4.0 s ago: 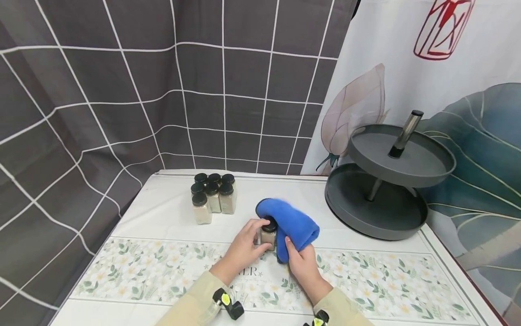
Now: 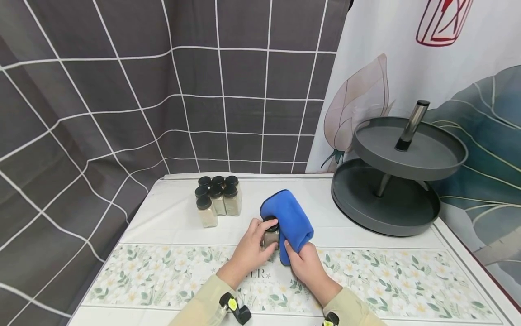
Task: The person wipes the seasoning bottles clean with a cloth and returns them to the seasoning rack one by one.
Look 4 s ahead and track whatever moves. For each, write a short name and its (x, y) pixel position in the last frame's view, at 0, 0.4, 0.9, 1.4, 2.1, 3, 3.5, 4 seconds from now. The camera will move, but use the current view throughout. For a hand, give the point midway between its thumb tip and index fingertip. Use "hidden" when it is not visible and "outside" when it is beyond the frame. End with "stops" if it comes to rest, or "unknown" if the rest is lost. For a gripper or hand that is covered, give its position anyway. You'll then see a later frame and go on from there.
blue cleaning cloth: (291, 220) (294, 230) (296, 230) (291, 207) (282, 197) (291, 185) (275, 189) (269, 192)
black-capped glass seasoning bottle: (270, 234) (271, 234) (271, 233) (265, 219) (241, 192) (251, 197) (253, 206) (255, 215)
left hand: (280, 233) (280, 234) (277, 230) (272, 219) (249, 192) (259, 199) (263, 206) (269, 209)
right hand: (291, 237) (291, 239) (292, 239) (292, 217) (287, 197) (298, 190) (282, 195) (280, 196)

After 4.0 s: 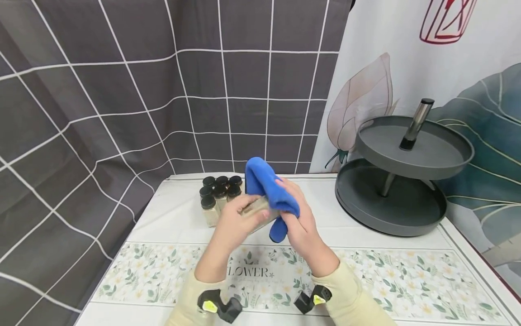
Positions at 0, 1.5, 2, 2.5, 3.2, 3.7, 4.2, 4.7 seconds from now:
blue cleaning cloth: (270, 190) hidden (287, 238) (290, 249) stops
black-capped glass seasoning bottle: (257, 214) (255, 200) (263, 202) (271, 204) (330, 196) (398, 200) (405, 211) (404, 211)
left hand: (271, 208) (257, 197) (265, 202) (276, 210) (273, 201) (234, 190) (221, 187) (218, 187)

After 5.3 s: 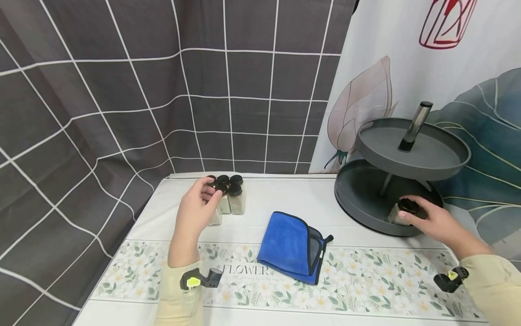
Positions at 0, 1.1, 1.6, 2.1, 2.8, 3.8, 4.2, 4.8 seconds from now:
blue cleaning cloth: (292, 247) (292, 247) (287, 237) (289, 228) (293, 216) (293, 214) (297, 219) (293, 214)
black-capped glass seasoning bottle: (403, 211) (418, 212) stops
black-capped glass seasoning bottle: (214, 216) (213, 210) (213, 210) (265, 222) (278, 227) stops
left hand: (219, 186) (210, 202) (217, 211) (267, 224) (279, 231) stops
right hand: (407, 206) (350, 219) (293, 245) unknown

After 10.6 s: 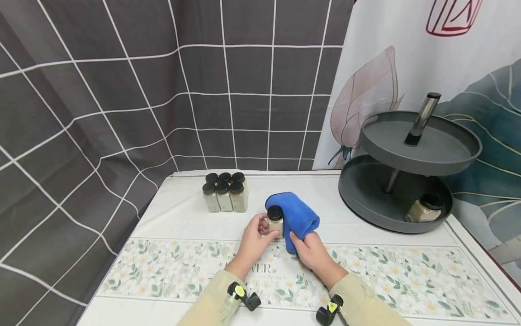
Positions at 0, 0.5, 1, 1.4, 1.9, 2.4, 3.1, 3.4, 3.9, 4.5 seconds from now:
blue cleaning cloth: (296, 216) (295, 211) (295, 214) (294, 213) (295, 223) (295, 225) (296, 225) (298, 219) (281, 193) (279, 197)
black-capped glass seasoning bottle: (275, 222) (277, 221) (275, 223) (273, 223) (268, 217) (265, 217) (270, 219) (267, 214) stops
left hand: (276, 224) (277, 226) (278, 229) (278, 228) (273, 219) (271, 217) (274, 220) (273, 216) (274, 212) (280, 216)
right hand: (295, 228) (297, 228) (297, 228) (295, 229) (296, 229) (300, 227) (300, 225) (304, 213) (291, 194) (290, 200)

